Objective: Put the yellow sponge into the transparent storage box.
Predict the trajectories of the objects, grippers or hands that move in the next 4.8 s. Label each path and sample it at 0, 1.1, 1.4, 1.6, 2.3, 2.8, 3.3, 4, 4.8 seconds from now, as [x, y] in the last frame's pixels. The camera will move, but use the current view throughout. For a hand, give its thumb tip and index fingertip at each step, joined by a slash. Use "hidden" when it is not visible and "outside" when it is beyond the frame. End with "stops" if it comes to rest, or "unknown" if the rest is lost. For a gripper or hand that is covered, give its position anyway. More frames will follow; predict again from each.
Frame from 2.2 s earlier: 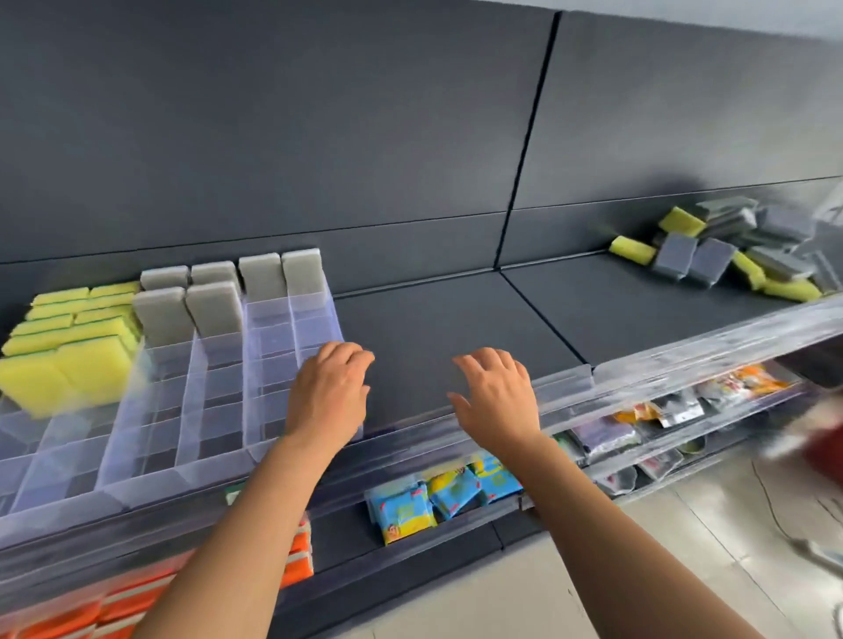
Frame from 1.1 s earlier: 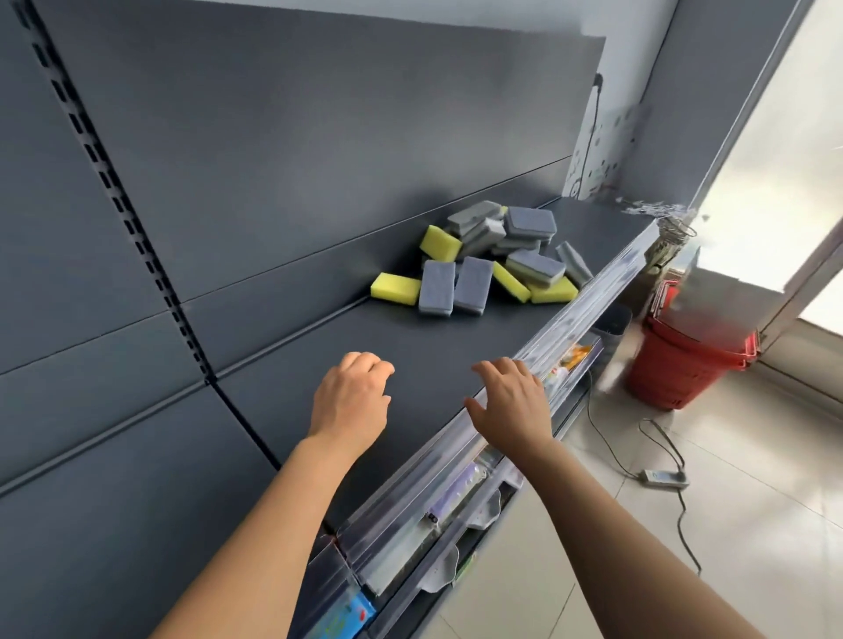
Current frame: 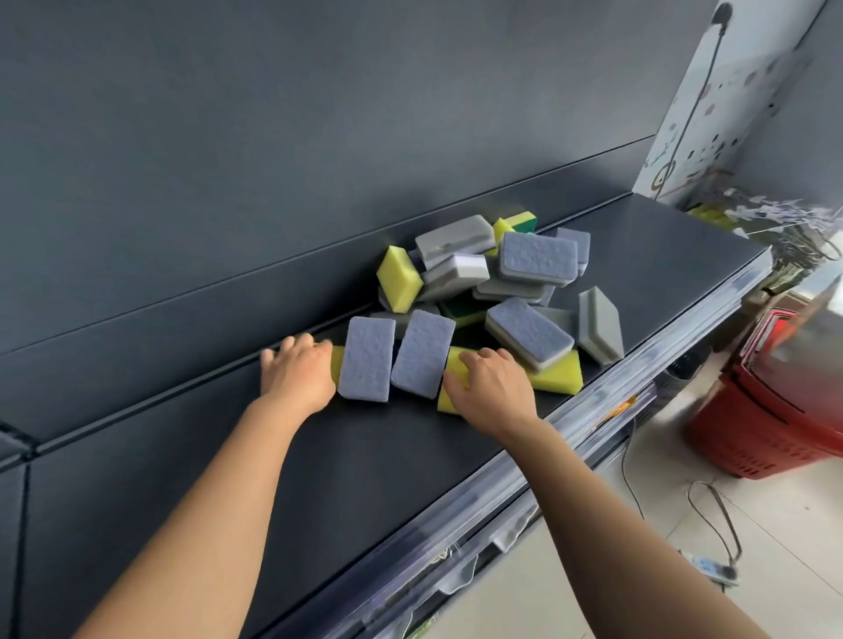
yellow sponge: [327, 362] [208, 464] [157, 501] [120, 592] outside hidden hidden hidden hidden
yellow sponge: [457, 378] [394, 391] [310, 421] [236, 492] outside hidden hidden hidden hidden
left hand: [318, 367]/[326, 342] [183, 431]/[174, 429] [125, 471]/[117, 465] [70, 556]/[58, 549] unknown
right hand: [447, 369]/[464, 368] [398, 380]/[409, 362] [321, 391]/[323, 380] [252, 449]/[246, 444] outside unknown

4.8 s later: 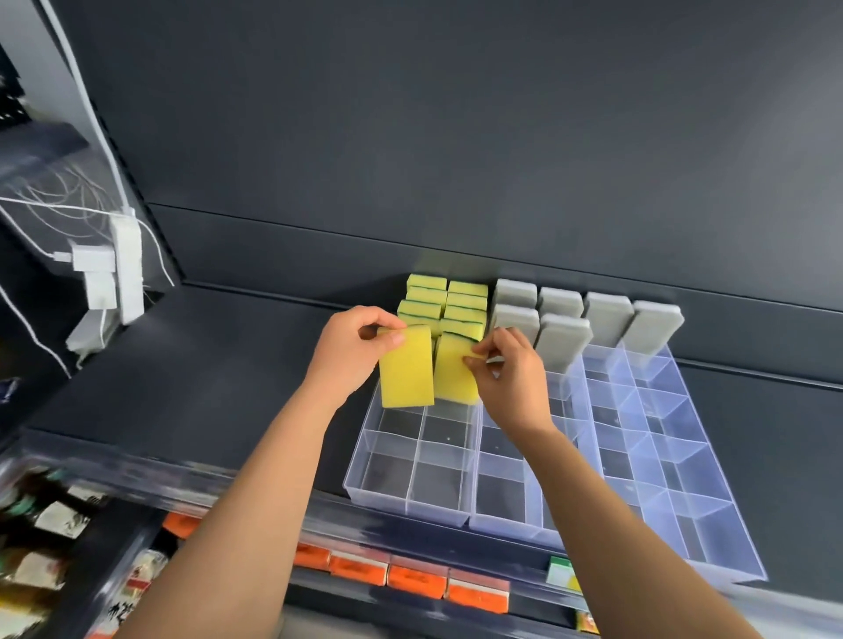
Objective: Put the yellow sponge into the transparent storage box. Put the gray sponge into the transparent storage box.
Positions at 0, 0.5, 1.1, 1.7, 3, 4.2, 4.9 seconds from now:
yellow sponge: [457, 369] [452, 384] [453, 388] [451, 385] [449, 387] hidden hidden
left hand: [400, 334]/[408, 326] [399, 336]/[408, 330] [404, 335]/[414, 334] [394, 354]/[405, 354] [395, 375]/[406, 367] outside outside
right hand: [472, 358]/[476, 357] [462, 379]/[468, 374] [455, 377]/[459, 359] [456, 377]/[460, 357] [470, 387]/[459, 361] outside outside

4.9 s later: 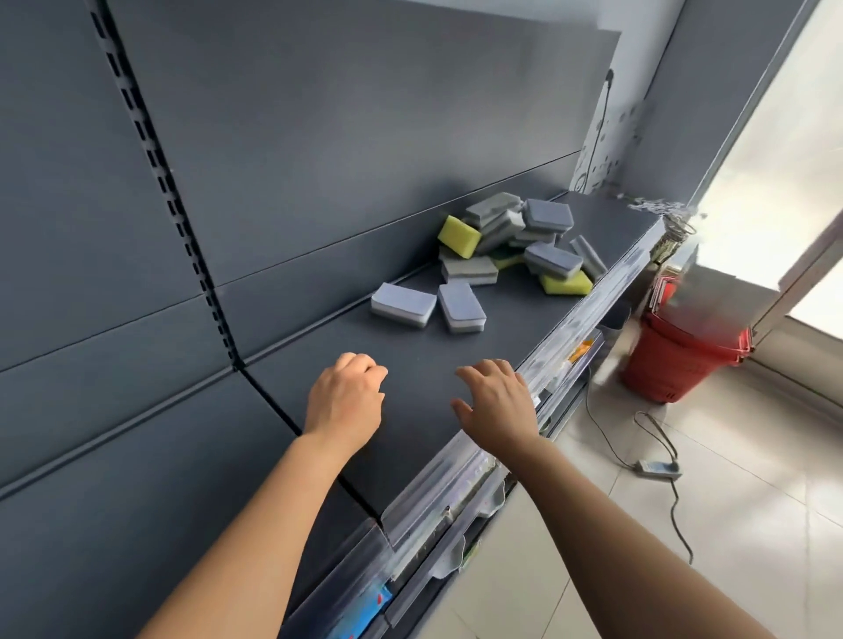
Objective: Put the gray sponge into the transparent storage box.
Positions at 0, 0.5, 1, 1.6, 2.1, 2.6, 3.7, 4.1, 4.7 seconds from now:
gray sponge: [403, 304] [403, 304] [400, 299] [386, 356] [252, 519] outside outside outside outside
gray sponge: [461, 306] [461, 306] [452, 296] [417, 320] [299, 446] outside outside outside outside
left hand: [379, 388]/[382, 369] [426, 322]/[412, 291] [413, 308]/[411, 296] [366, 306]/[367, 317] [217, 488]/[203, 470] outside outside outside outside
right hand: [452, 397]/[458, 370] [468, 333]/[463, 307] [470, 311]/[458, 298] [422, 280]/[408, 283] [281, 410]/[269, 398] outside outside outside outside

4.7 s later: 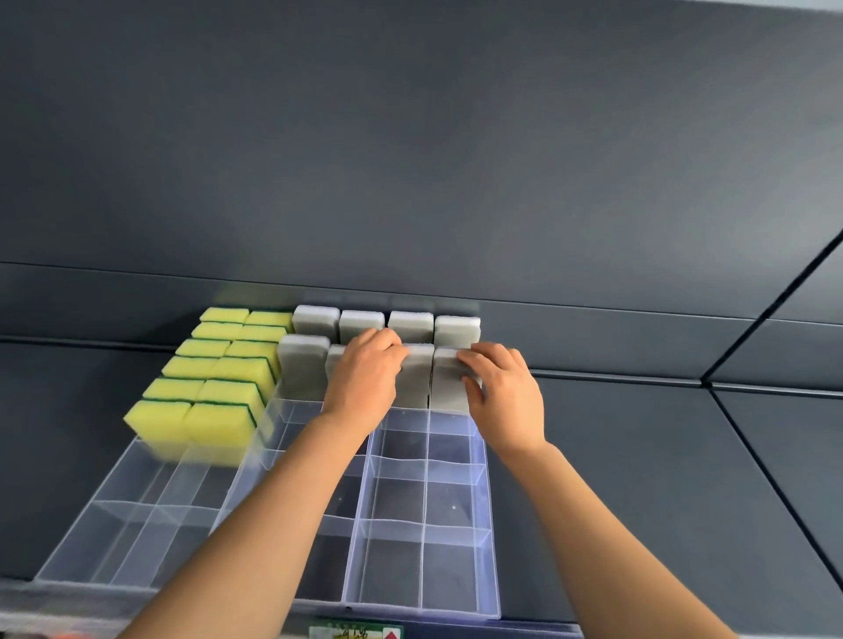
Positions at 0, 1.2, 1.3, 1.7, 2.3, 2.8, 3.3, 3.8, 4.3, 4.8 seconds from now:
left hand: [379, 371]/[394, 366] [828, 602]/outside outside outside outside outside outside outside outside outside
right hand: [474, 380]/[462, 358] outside outside outside outside outside outside outside outside outside

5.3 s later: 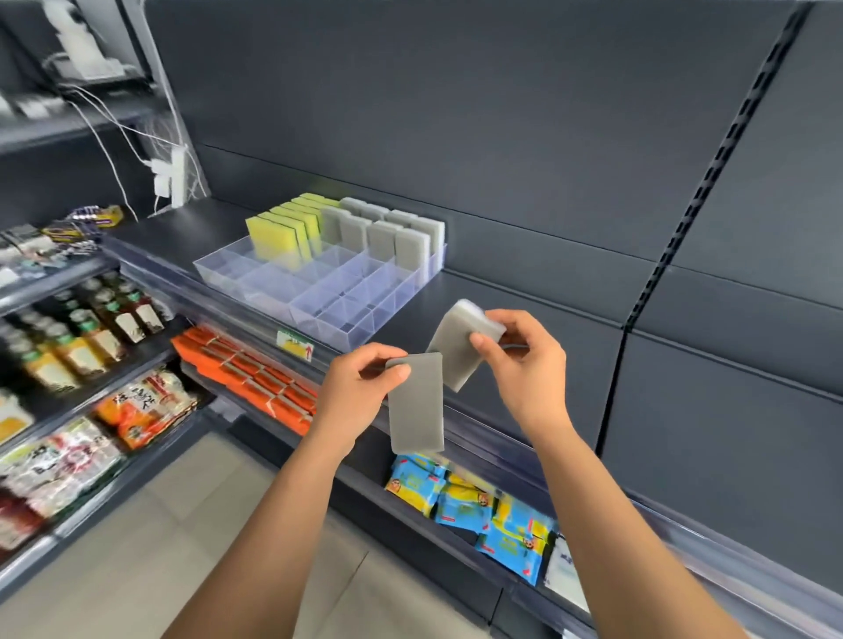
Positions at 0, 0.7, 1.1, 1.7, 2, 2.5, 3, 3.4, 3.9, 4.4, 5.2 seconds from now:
gray sponge: [416, 403] [303, 289] [284, 245] [276, 212] [281, 209] [295, 218] [304, 231] [303, 228] [296, 222] stops
gray sponge: [462, 344] [338, 250] [323, 220] [319, 223] [317, 226] [326, 240] [325, 239] [326, 238] [319, 232] stops
left hand: [404, 370]/[411, 358] [297, 268]/[296, 254] [281, 229]/[279, 215] [285, 208]/[280, 194] [292, 206]/[288, 192] [302, 217]/[306, 209] [305, 228]/[312, 225] [304, 225]/[310, 225] [315, 205]/[336, 200] [314, 215]/[330, 221] [344, 226]/[360, 219]
right hand: [475, 335]/[482, 319] [348, 243]/[354, 232] [335, 216]/[340, 207] [340, 222]/[337, 215] [340, 227]/[337, 219] [346, 242]/[345, 236] [347, 241]/[343, 236] [345, 242]/[355, 226] [340, 223]/[350, 222] [341, 226]/[355, 224] [387, 266]/[411, 252]

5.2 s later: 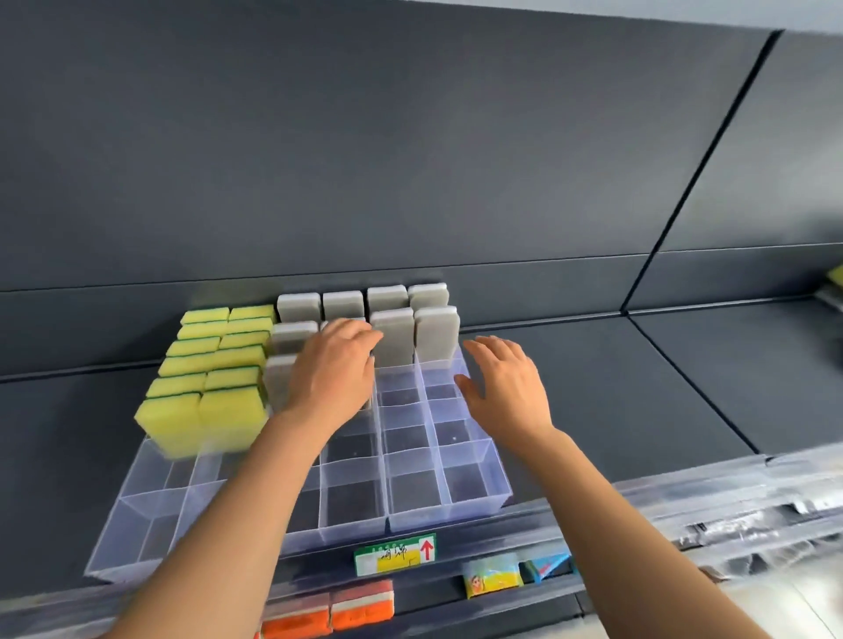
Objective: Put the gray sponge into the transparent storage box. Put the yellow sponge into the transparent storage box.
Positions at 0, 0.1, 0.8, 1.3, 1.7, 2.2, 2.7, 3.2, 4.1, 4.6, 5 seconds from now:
yellow sponge with green backing: hidden outside outside outside outside outside outside outside [735, 383] [615, 450] [484, 449]
yellow sponge: hidden hidden outside outside outside outside outside outside [827, 359] [701, 400] [558, 390]
left hand: [365, 350]/[377, 329] [402, 361]/[415, 344] [716, 426]/[720, 404] outside outside outside outside outside [750, 377]/[740, 363] [627, 438]/[598, 417] [486, 435]/[458, 414]
right hand: [458, 373]/[468, 341] [501, 385]/[510, 351] [842, 470]/outside outside outside outside outside outside [808, 339]/[805, 322] [677, 375]/[677, 355] [538, 369]/[538, 349]

